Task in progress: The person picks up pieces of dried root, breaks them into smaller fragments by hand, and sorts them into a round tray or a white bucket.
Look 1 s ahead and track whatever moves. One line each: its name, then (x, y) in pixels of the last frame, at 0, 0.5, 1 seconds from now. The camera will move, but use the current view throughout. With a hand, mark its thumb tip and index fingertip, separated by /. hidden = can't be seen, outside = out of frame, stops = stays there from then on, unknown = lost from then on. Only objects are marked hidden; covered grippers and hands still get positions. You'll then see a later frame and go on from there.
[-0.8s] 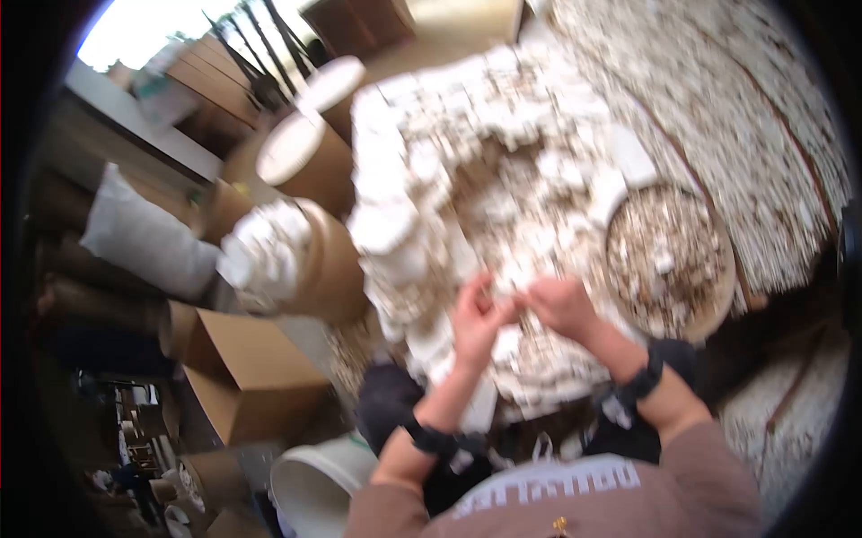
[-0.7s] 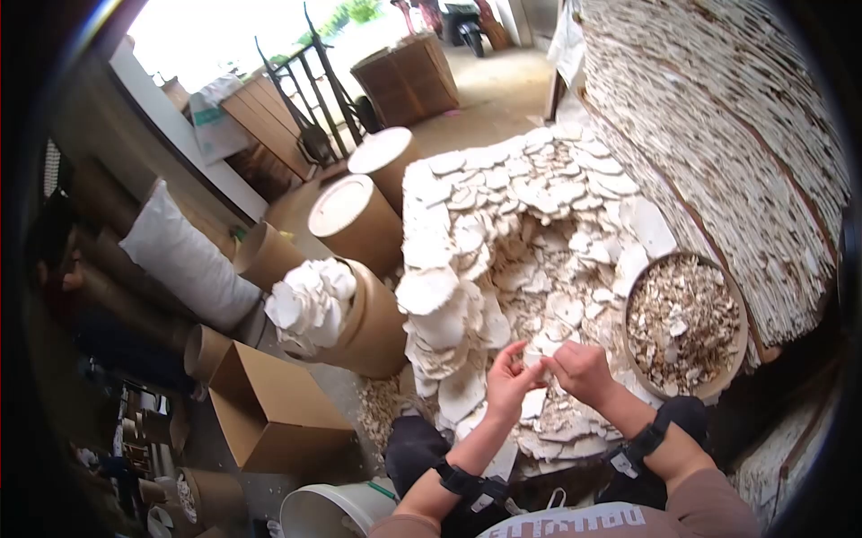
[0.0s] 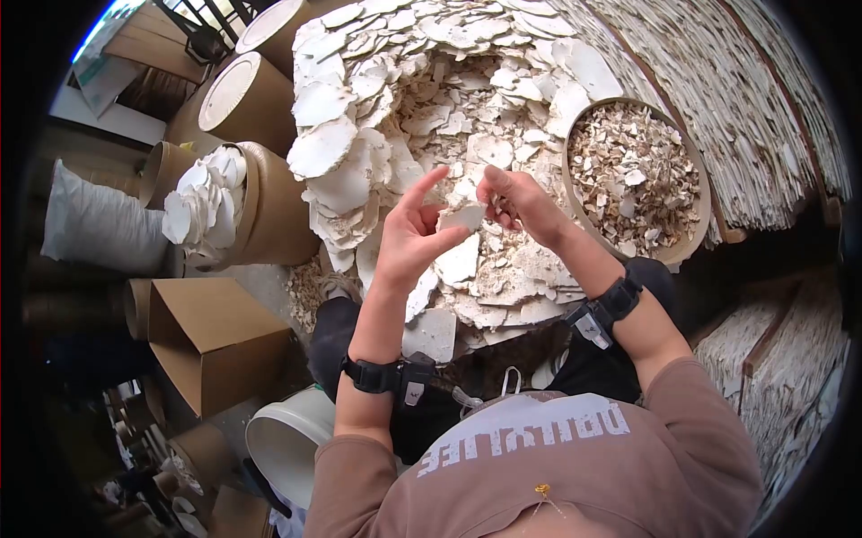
small white dried root slice: (463, 217) (482, 251) (481, 246)
left hand: (464, 233)/(442, 172) (476, 257)/(469, 192) (479, 245)/(467, 188)
right hand: (491, 166)/(486, 205) (478, 232)/(492, 252) (476, 214)/(485, 236)

